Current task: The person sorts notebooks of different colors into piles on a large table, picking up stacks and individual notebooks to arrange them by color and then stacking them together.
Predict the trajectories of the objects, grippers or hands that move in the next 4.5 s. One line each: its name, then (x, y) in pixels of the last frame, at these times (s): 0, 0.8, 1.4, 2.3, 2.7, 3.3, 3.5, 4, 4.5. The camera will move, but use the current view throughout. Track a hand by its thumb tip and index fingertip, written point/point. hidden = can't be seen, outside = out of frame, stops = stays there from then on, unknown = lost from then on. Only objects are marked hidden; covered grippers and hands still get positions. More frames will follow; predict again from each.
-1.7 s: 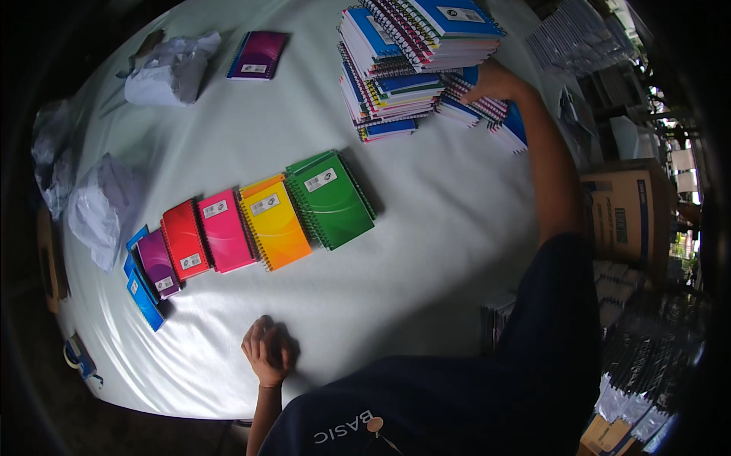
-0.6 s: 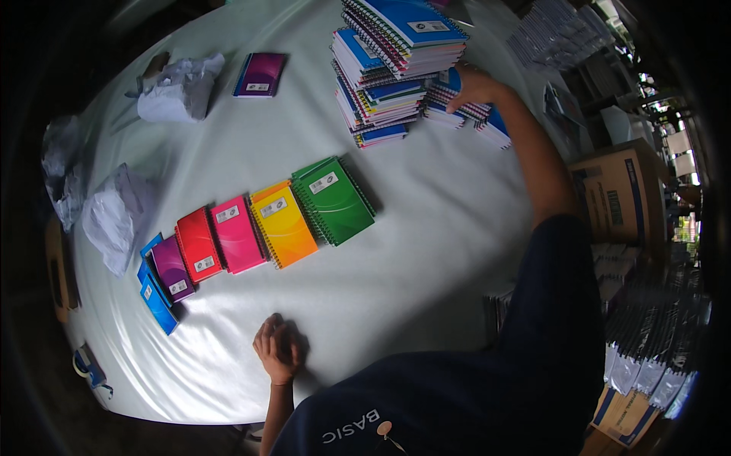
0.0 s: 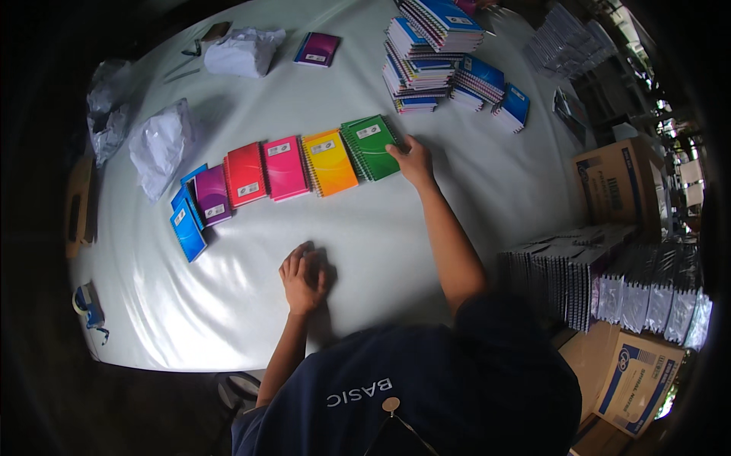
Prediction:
green spiral notebook: (372, 147) (334, 272) (333, 283) (333, 283) (333, 283) hidden hidden hidden hidden
green spiral notebook: hidden (377, 157) (376, 149) (352, 210) (338, 282) (359, 274) (356, 289) hidden hidden
yellow spiral notebook: (331, 163) (331, 163) (331, 163) (266, 204) (272, 263) (336, 270) (329, 279) (333, 283) (331, 265)
left hand: (323, 269)/(316, 253) (333, 272)/(322, 259) (339, 219)/(330, 198) (241, 225)/(242, 205) (258, 301)/(253, 295) (331, 286)/(306, 261) (328, 297)/(303, 260) (334, 285)/(319, 261) (329, 285)/(329, 270)
right hand: (393, 143)/(409, 135) (342, 272)/(348, 261) (382, 171)/(377, 159) (383, 228)/(388, 217) (363, 294)/(362, 289) (352, 274)/(364, 259) (343, 280)/(348, 266) (322, 287)/(339, 264) (342, 274)/(339, 252)

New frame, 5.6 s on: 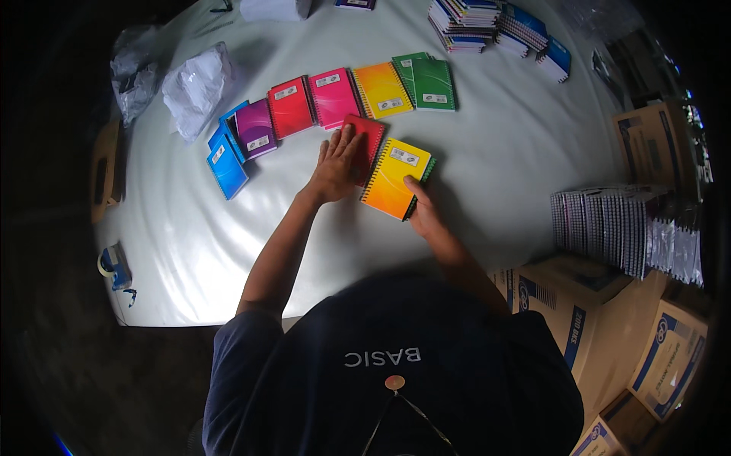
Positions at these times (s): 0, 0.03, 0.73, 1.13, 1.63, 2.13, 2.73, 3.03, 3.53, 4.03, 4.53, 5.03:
green spiral notebook: (428, 170) (432, 170) (444, 172) (445, 173) hidden hidden hidden hidden hidden hidden hidden hidden
yellow spiral notebook: (396, 178) (400, 179) (415, 181) (412, 178) (389, 170) hidden hidden hidden hidden hidden hidden hidden
red spiral notebook: (363, 148) (364, 148) (393, 166) (383, 145) (414, 179) (436, 167) hidden hidden hidden hidden hidden hidden
pink spiral notebook: (333, 97) (333, 97) (333, 97) (333, 97) (333, 93) (408, 175) (398, 226) (400, 194) (392, 194) (400, 190) hidden hidden
red spiral notebook: (291, 106) (291, 106) (291, 106) (291, 106) (291, 106) (291, 106) (291, 106) (291, 106) (281, 102) (386, 227) (388, 228) (412, 205)
left hand: (357, 171)/(354, 132) (356, 171)/(354, 133) (379, 141)/(376, 147) (374, 150)/(369, 147) (345, 119)/(338, 93) (403, 211)/(412, 195) (393, 229)/(385, 200) (350, 183)/(349, 153) (273, 125)/(274, 122) (367, 190)/(372, 162) (393, 229)/(370, 186) (407, 219)/(396, 193)
right hand: (408, 178)/(404, 167) (411, 178)/(407, 167) (430, 177)/(420, 168) (429, 176)/(421, 165) (417, 182)/(414, 167) (424, 173)/(414, 166) (385, 230)/(400, 198) (403, 196)/(397, 183) (395, 189)/(390, 180) (389, 213)/(377, 199) (379, 231)/(390, 187) (409, 210)/(413, 191)

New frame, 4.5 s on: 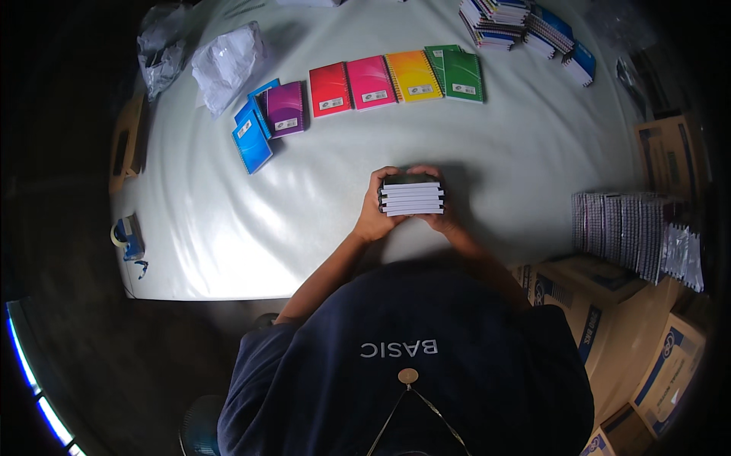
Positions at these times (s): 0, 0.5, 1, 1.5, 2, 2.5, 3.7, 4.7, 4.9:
red spiral notebook: (412, 207) (438, 187) (488, 191) stops
green spiral notebook: (463, 76) (463, 76) (463, 76) (473, 80) (424, 128) (406, 167) (401, 187) (386, 169) (335, 173)
green spiral notebook: (435, 62) (435, 62) (435, 62) (435, 62) (395, 109) (340, 179) (343, 203) (343, 203) hidden
yellow spiral notebook: (413, 75) (413, 75) (413, 75) (413, 75) (413, 75) (413, 75) (361, 133) (328, 200) (328, 200)
yellow spiral notebook: hidden hidden hidden hidden (388, 69) (388, 69) (313, 164) (314, 186) hidden
left hand: (416, 213)/(395, 168) (431, 202)/(421, 177) (431, 109)/(419, 85) (432, 107)/(426, 84) (411, 124)/(398, 116) (335, 183)/(315, 182) (302, 162)/(298, 161) (376, 165)/(357, 145) (308, 159)/(295, 146)
right hand: (402, 213)/(416, 170) (433, 194)/(437, 176) (485, 100)/(499, 99) (469, 89)/(479, 81) (440, 124)/(432, 119) (413, 165)/(427, 146) (374, 123)/(363, 117) (380, 144)/(387, 138) (364, 115)/(364, 120)

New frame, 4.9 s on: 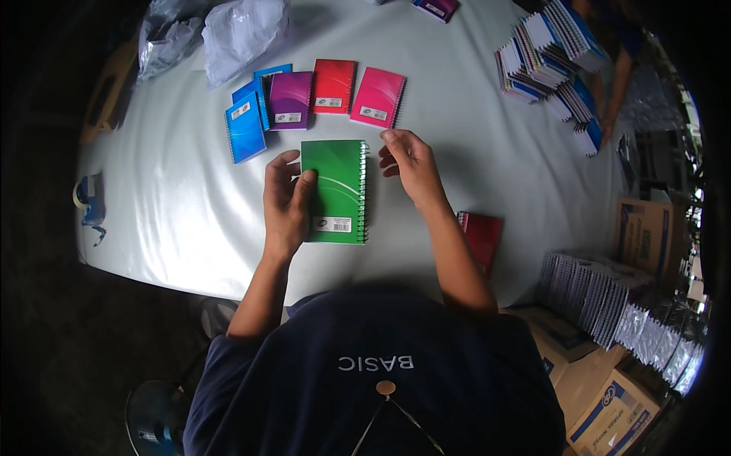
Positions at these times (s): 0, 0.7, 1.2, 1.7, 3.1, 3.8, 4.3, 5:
green spiral notebook: (335, 192) (339, 184) (349, 152) hidden hidden hidden hidden hidden
pink spiral notebook: (378, 98) (378, 107) (334, 197) (334, 222) hidden hidden hidden hidden
red spiral notebook: (333, 87) (333, 87) (331, 82) (330, 183) (318, 168) (319, 165) hidden hidden
purple spiral notebook: (290, 100) (290, 100) (290, 100) (290, 100) (348, 189) (346, 171) (369, 220) (362, 219)
left hand: (312, 170)/(298, 150) (329, 197)/(331, 154) (354, 85)/(333, 67) (299, 191)/(326, 189) (343, 221)/(333, 188) (337, 196)/(299, 178) (352, 235)/(335, 191) (361, 230)/(345, 203)
right hand: (383, 138)/(377, 141) (392, 111)/(393, 111) (346, 192)/(362, 173) (361, 176)/(370, 167) (362, 184)/(364, 175) (354, 199)/(366, 166) (369, 231)/(376, 172) (358, 228)/(370, 192)

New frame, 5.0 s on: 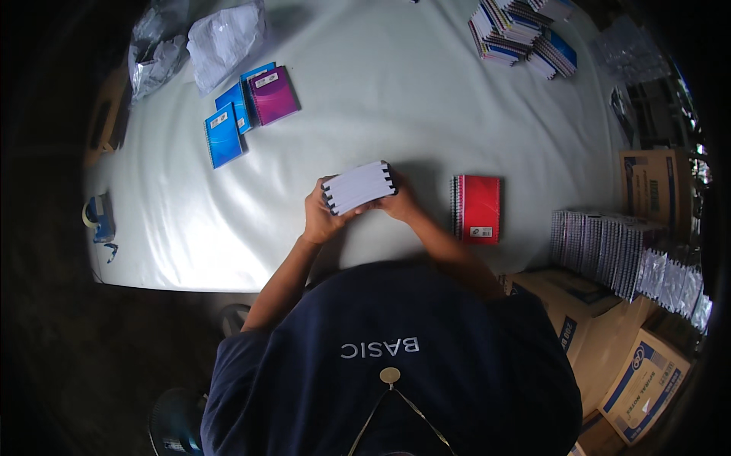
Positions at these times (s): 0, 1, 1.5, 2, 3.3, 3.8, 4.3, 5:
green spiral notebook: hidden (384, 175) (371, 177) (346, 159) (344, 179) (352, 190) hidden hidden
blue spiral notebook: (251, 78) (253, 88) (312, 117) (381, 188) (373, 182) (383, 198) (395, 200) hidden
blue spiral notebook: (234, 104) (234, 104) (234, 104) (234, 104) (336, 138) (367, 127) (372, 227) (363, 258)
left hand: (360, 206)/(341, 182) (270, 95)/(243, 90) (292, 132)/(293, 104) (377, 164)/(349, 122) (306, 150)/(293, 140) (351, 122)/(346, 107) (347, 206)/(346, 199) (356, 235)/(326, 178)
right hand: (357, 205)/(364, 168) (396, 177)/(385, 168) (385, 172)/(375, 161) (391, 171)/(376, 164) (381, 179)/(375, 167) (388, 194)/(382, 181) (396, 199)/(399, 173) (356, 247)/(383, 188)

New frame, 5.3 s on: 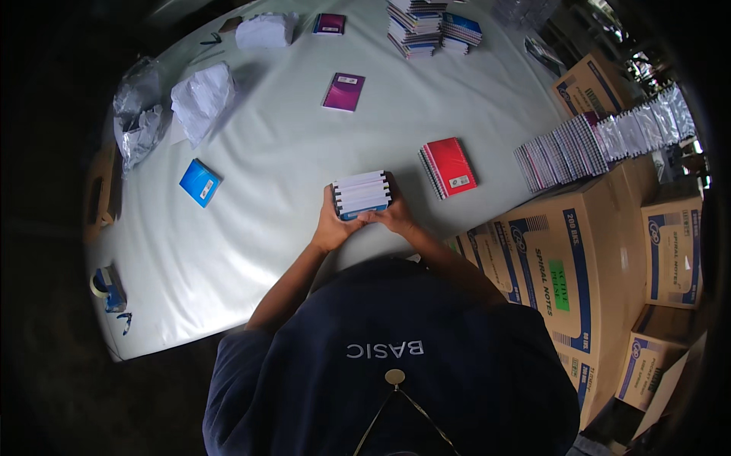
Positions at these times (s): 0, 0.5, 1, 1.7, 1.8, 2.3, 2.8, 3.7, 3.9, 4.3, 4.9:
red spiral notebook: (450, 166) (450, 166) (450, 166) (450, 166) (450, 166) (450, 166) (450, 166) (450, 166) (450, 166) (449, 165) (413, 172)
blue spiral notebook: (362, 199) (366, 209) (369, 224) (469, 73) (490, 48) (487, 40) (495, 25) (464, 9) (470, 17) stops
left hand: (370, 217)/(346, 185) (371, 227)/(353, 190) (359, 233)/(351, 205) (455, 104)/(435, 108) (470, 74)/(440, 78) (408, 110)/(388, 106) (356, 155)/(331, 153) (355, 156)/(333, 153) (355, 154)/(333, 151) (419, 168)/(392, 165) (408, 196)/(395, 170)
right hand: (361, 218)/(373, 179) (362, 227)/(371, 187) (370, 232)/(374, 204) (461, 109)/(450, 105) (481, 79)/(465, 74) (486, 74)/(467, 63) (504, 46)/(494, 48) (474, 10)/(468, 20) (474, 33)/(468, 43) (444, 154)/(448, 157) (403, 193)/(412, 167)

